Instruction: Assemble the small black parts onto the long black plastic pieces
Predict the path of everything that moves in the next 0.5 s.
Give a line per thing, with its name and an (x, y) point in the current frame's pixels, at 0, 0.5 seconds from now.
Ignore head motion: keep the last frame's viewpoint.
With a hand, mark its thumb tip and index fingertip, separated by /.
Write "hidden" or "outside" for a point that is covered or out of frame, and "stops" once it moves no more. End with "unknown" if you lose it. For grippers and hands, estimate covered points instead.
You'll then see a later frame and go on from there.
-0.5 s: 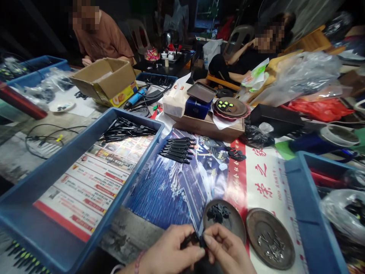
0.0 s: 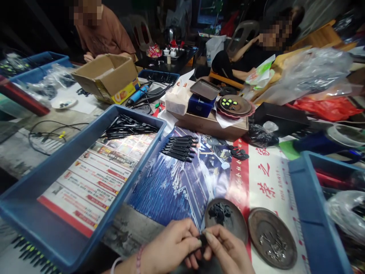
left hand: (203, 240)/(199, 243) (210, 245)/(204, 237)
right hand: (205, 231)/(202, 244) (209, 240)/(201, 230)

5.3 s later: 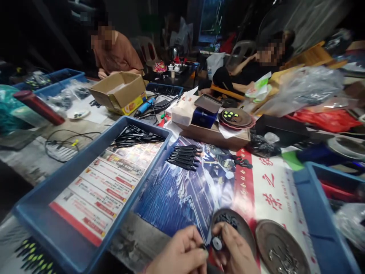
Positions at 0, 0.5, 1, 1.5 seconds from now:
bunch of long black plastic pieces: (202, 248) (207, 251) (206, 255) (207, 258)
left hand: (212, 253)/(202, 250) (212, 262)/(204, 254) (211, 265)/(205, 239) (212, 267)/(209, 245)
right hand: (219, 224)/(211, 233) (219, 233)/(210, 239) (213, 243)/(205, 253) (214, 242)/(207, 252)

